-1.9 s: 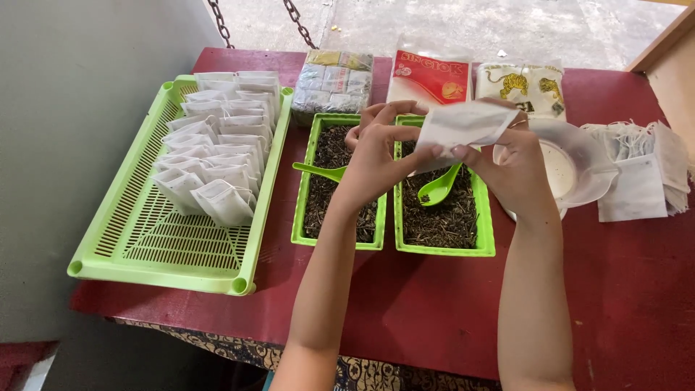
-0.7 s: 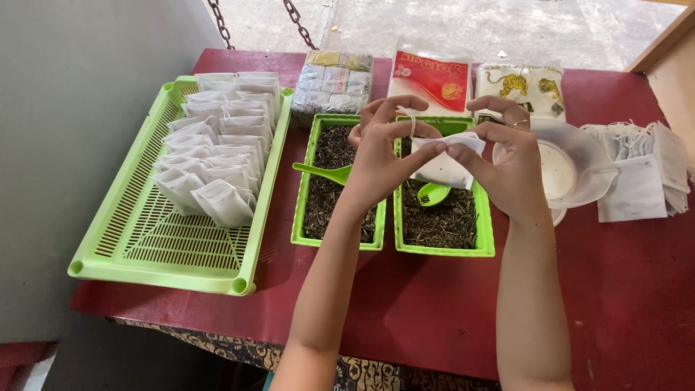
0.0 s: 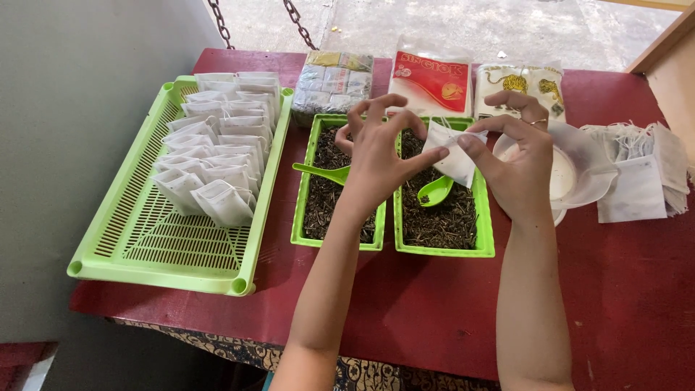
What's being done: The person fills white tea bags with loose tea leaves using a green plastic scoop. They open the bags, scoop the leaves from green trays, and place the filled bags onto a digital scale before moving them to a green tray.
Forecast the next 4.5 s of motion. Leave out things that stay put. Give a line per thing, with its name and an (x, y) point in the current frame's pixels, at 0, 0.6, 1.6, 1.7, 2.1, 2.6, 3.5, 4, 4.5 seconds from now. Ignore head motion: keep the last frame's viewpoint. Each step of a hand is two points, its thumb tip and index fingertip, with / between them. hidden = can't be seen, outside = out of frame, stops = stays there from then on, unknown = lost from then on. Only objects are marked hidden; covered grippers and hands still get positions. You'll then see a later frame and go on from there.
white tea bag: (453, 152) (442, 154) (443, 165) (441, 159) (442, 155) (437, 162) (438, 152) (440, 152) (441, 142)
left hand: (444, 155)/(421, 139) (431, 140)/(426, 139) (436, 155)/(431, 152) (432, 148)/(426, 147) (424, 143)/(423, 138) (432, 148)/(427, 142) (442, 180)/(435, 146) (446, 184)/(441, 147) (440, 180)/(433, 143)
right hand: (459, 139)/(471, 132) (485, 129)/(456, 118) (486, 138)/(473, 136) (478, 157)/(466, 134) (461, 145)/(467, 137) (456, 147)/(466, 138) (467, 139)/(468, 130) (452, 155)/(454, 137) (460, 128)/(466, 127)

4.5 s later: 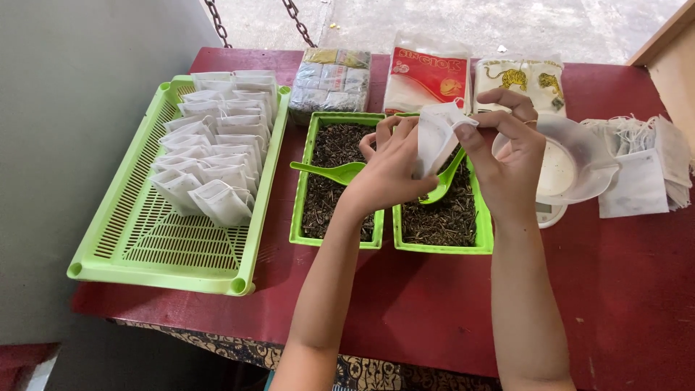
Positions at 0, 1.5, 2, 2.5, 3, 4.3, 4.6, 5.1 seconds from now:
white tea bag: (439, 138) (430, 127) (432, 129) (432, 129) (431, 130) (427, 161) (428, 155) (422, 147)
green plastic scoop: (444, 181) (441, 160) (435, 173) (446, 177) (464, 171) (467, 141) (463, 135) (455, 121)
left hand: (438, 176)/(431, 139) (423, 166)/(412, 137) (424, 166)/(415, 137) (425, 166)/(414, 136) (424, 164)/(415, 130) (422, 189)/(403, 169) (438, 181)/(414, 160) (437, 174)/(406, 146)
right hand: (457, 123)/(463, 122) (452, 152)/(453, 147) (443, 163)/(443, 156) (457, 154)/(458, 155) (482, 142)/(484, 138) (504, 117)/(502, 123) (495, 120)/(487, 123) (492, 136)/(487, 127)

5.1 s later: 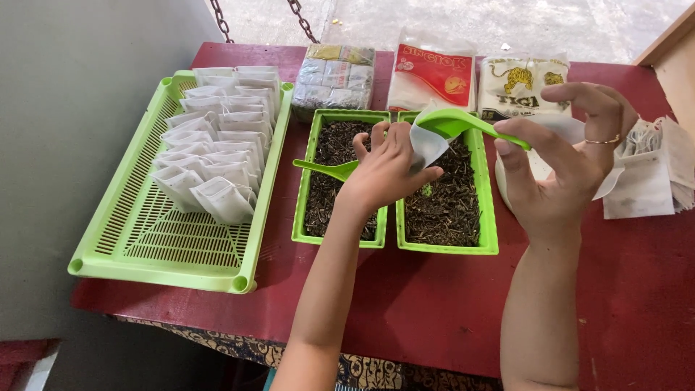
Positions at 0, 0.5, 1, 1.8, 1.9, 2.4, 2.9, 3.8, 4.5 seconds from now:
white tea bag: (427, 146) (421, 130) (424, 118) (447, 127) (453, 129) (445, 116) (459, 111) (451, 109) (462, 111)
green plastic scoop: (464, 121) (508, 107) (449, 178) stops
left hand: (442, 174)/(410, 145) (429, 158)/(398, 132) (421, 149)/(398, 125) (455, 179)/(416, 137) (450, 181)/(421, 127) (449, 167)/(439, 146) (442, 159)/(441, 151) (441, 143)/(438, 127) (443, 157)/(446, 144)
right hand: (502, 137)/(497, 127) (565, 93)/(556, 103) (473, 148)/(479, 143) (466, 128)/(475, 134) (476, 121)/(480, 129) (448, 155)/(459, 129) (462, 144)/(472, 123) (460, 148)/(464, 128) (460, 149)/(467, 132)

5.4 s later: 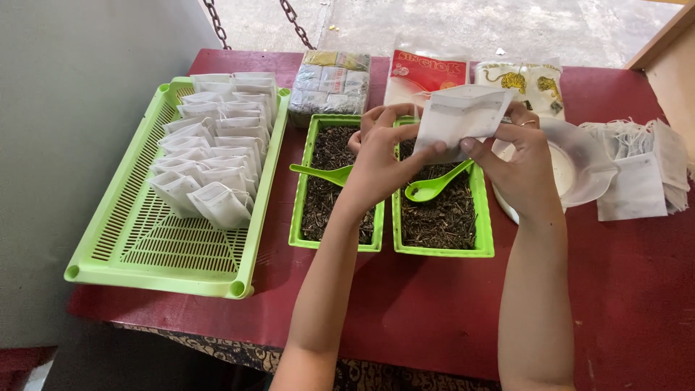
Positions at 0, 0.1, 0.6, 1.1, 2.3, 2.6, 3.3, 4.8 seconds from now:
white tea bag: (462, 124) (461, 125) (457, 122) (462, 125) (465, 135) (465, 134) (473, 142) (464, 122)
left hand: (441, 151)/(441, 132) (438, 140)/(440, 126) (437, 134)/(440, 127) (440, 145)/(435, 135) (446, 143)/(442, 132) (445, 143)/(442, 133) (448, 155)/(446, 142) (447, 156)/(441, 142)
right hand: (461, 141)/(462, 132) (459, 142)/(461, 133) (461, 138)/(466, 129) (445, 146)/(448, 132) (461, 141)/(459, 131) (465, 135)/(466, 127) (449, 147)/(465, 122) (460, 144)/(466, 135)

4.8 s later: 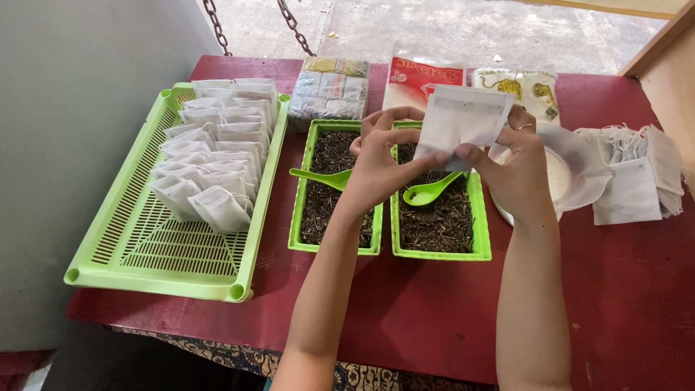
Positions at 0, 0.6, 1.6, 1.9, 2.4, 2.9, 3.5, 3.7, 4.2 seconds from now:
white tea bag: (460, 127) (447, 125) (453, 140) (449, 137) (449, 136) (444, 132) (442, 132) (436, 136) (429, 136)
left hand: (444, 160)/(438, 147) (433, 151)/(432, 136) (444, 155)/(442, 141) (433, 150)/(433, 134) (440, 150)/(441, 142) (432, 145)/(429, 134) (410, 144)/(406, 143) (405, 145)/(400, 143) (398, 142)/(396, 144)
right hand: (456, 149)/(463, 140) (453, 148)/(460, 141) (452, 144)/(456, 130) (442, 147)/(448, 135) (443, 152)/(449, 138) (443, 150)/(449, 134) (452, 142)/(455, 129) (448, 143)/(453, 135) (447, 150)/(453, 144)

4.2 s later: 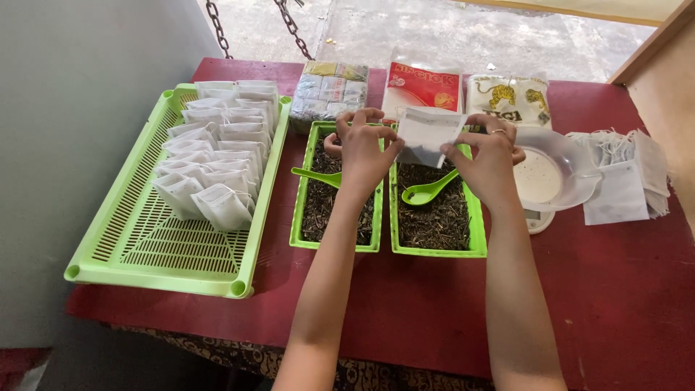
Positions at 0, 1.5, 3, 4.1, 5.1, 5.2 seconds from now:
white tea bag: (428, 137) (559, 150) (554, 150) (520, 123) (219, 133) (194, 136)
left hand: (398, 143)/(396, 145) (530, 149)/(528, 148) (527, 153)/(519, 151) (489, 131)/(483, 128) (189, 144)/(190, 145) (165, 147)/(167, 149)
right hand: (445, 151)/(451, 146) (575, 167)/(579, 165) (579, 166)/(581, 166) (538, 140)/(544, 139) (247, 145)/(251, 140) (227, 146)/(231, 143)

